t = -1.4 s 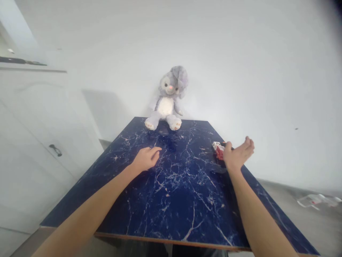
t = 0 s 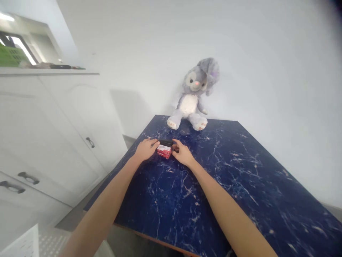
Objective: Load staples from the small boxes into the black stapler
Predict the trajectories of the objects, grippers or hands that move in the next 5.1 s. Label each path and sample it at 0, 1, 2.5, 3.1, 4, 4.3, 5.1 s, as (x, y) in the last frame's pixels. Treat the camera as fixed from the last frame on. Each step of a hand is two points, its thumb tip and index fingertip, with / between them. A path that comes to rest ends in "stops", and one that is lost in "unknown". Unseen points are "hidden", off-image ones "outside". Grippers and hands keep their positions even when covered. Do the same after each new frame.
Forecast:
black stapler: (167, 143) (173, 151) (168, 144) stops
left hand: (158, 143)/(158, 142) (174, 143)/(160, 142) (159, 143)/(158, 138) (158, 141)/(156, 138) (163, 143)/(159, 138) (162, 143)/(159, 139) (156, 144)/(158, 148)
right hand: (173, 152)/(171, 140) (183, 153)/(182, 149) (184, 155)/(185, 158) (179, 160)/(181, 158) (173, 158)/(177, 150) (170, 157)/(175, 150) (166, 157)/(171, 148)

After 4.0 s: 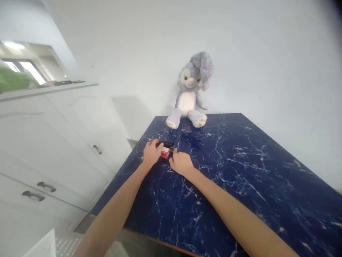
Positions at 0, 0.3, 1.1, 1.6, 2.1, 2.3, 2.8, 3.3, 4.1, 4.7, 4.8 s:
red and white staple box: (165, 151) (165, 151) (163, 149) (164, 150) (172, 148) (176, 151) (174, 158) (170, 153) hidden hidden hidden
red and white staple box: (165, 155) (165, 155) (162, 153) (163, 154) (166, 154) (165, 153) (160, 141) (150, 139) (169, 151) (163, 150) (162, 150)
left hand: (161, 144)/(158, 140) (161, 144)/(158, 140) (155, 145)/(157, 149) (155, 146)/(158, 148) (168, 153)/(167, 151) (171, 159)/(170, 151) (163, 143)/(160, 137) (152, 138)/(148, 136) (163, 149)/(169, 148) (164, 155)/(166, 149) (162, 154)/(165, 148)
right hand: (173, 157)/(176, 149) (169, 157)/(175, 149) (165, 157)/(170, 148) (166, 155)/(170, 150) (175, 154)/(179, 151) (180, 157)/(184, 152) (178, 164)/(183, 161) (172, 160)/(177, 156) (171, 155)/(174, 147) (175, 152)/(176, 146) (178, 149)/(178, 145)

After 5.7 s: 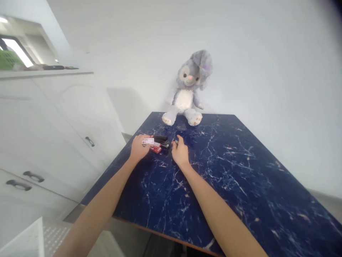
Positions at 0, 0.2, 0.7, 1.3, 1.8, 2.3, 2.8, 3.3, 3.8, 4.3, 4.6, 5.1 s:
red and white staple box: hidden hidden hidden hidden (152, 138) (152, 141) (161, 143) (160, 145) (162, 148) (158, 148) (159, 148) (161, 145)
red and white staple box: (148, 141) (151, 143) (149, 145) (154, 151) (158, 157) stops
left hand: (148, 142)/(151, 137) (151, 141)/(153, 136) (153, 148)/(154, 142) (150, 147)/(154, 142) (153, 144)/(154, 136) (153, 147)/(154, 139) (157, 145)/(162, 139) (156, 145)/(159, 141) (158, 148)/(160, 143) (156, 148)/(157, 144) (157, 148)/(159, 146) (159, 148)/(159, 142)
right hand: (176, 144)/(176, 137) (176, 144)/(174, 142) (169, 146)/(166, 141) (168, 148)/(167, 147) (166, 147)/(167, 147) (166, 149)/(167, 150) (168, 145)/(170, 144) (171, 145)/(168, 143) (171, 146)/(170, 145) (167, 147)/(168, 146) (166, 148)/(167, 148) (171, 145)/(168, 143)

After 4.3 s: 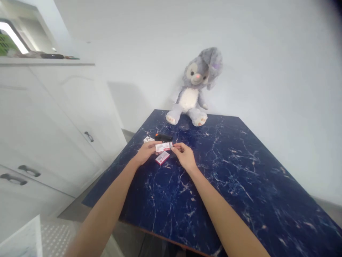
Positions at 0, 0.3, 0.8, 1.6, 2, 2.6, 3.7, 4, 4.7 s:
black stapler: (164, 138) (164, 138) (164, 138) (166, 139) (166, 139) (165, 139) (184, 143) (205, 161) (211, 163)
red and white staple box: (164, 147) (164, 146) (167, 144) (158, 144) (161, 147) (158, 146) (165, 150) (197, 175) (204, 173)
red and white staple box: (162, 158) (162, 158) (162, 158) (162, 158) (162, 158) (162, 158) (167, 160) (193, 188) (194, 188)
red and white staple box: (163, 152) (163, 152) (163, 152) (163, 152) (163, 152) hidden (154, 166) (181, 186) hidden
small white box with a picture: (149, 140) (149, 140) (149, 140) (149, 140) (149, 140) (147, 138) (157, 141) (190, 155) (193, 155)
left hand: (161, 147)/(162, 143) (162, 148)/(164, 145) (164, 147)/(164, 141) (159, 144)/(159, 140) (159, 146)/(158, 139) (162, 147)/(160, 142) (164, 154)/(162, 142) (190, 173)/(198, 161) (195, 193)/(202, 171)
right hand: (173, 147)/(173, 146) (172, 147)/(173, 147) (177, 145)/(173, 143) (175, 151)/(173, 143) (174, 151)/(175, 140) (170, 143)/(167, 136) (190, 149)/(188, 140) (211, 172)/(207, 158) (215, 177)/(219, 172)

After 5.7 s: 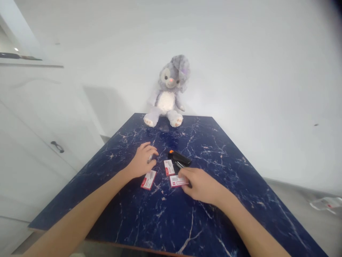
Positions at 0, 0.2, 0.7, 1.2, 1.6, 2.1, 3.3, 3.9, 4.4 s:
black stapler: (180, 158) (180, 158) (183, 159) (171, 170) (172, 171) (168, 167) (162, 162) stops
red and white staple box: (169, 168) (169, 168) (169, 168) (169, 168) (169, 168) (169, 168) (169, 168) (163, 175) (167, 171)
red and white staple box: (178, 181) (179, 180) (189, 179) (192, 166) (179, 154) stops
left hand: (153, 160)/(158, 156) (168, 170)/(177, 159) (177, 169)/(179, 148) (161, 168)/(169, 160) (163, 167)/(163, 159) (157, 167)/(160, 160) (152, 155)/(155, 147) (151, 155)/(155, 150) (156, 170)/(162, 158)
right hand: (187, 184)/(183, 181) (191, 185)/(182, 179) (193, 178)/(194, 173) (196, 157)/(196, 159) (180, 174)/(180, 168) (178, 172)/(181, 172) (194, 159)/(192, 161) (167, 178)/(164, 169) (169, 176)/(174, 179)

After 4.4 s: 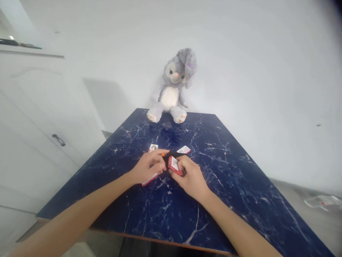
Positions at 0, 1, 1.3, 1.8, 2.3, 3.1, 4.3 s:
red and white staple box: (175, 166) (170, 160) (169, 161) (169, 158) (170, 159) (168, 160) (160, 157)
left hand: (164, 165)/(169, 154) (166, 161)/(164, 157) (164, 160)/(163, 157) (165, 160)/(163, 156) (164, 157)/(163, 154) (163, 154)/(162, 154) (164, 155)/(160, 153)
right hand: (176, 171)/(182, 174) (179, 169)/(178, 153) (177, 170)/(177, 155) (179, 168)/(177, 156) (178, 163)/(178, 157) (178, 164)/(180, 167) (176, 170)/(174, 169)

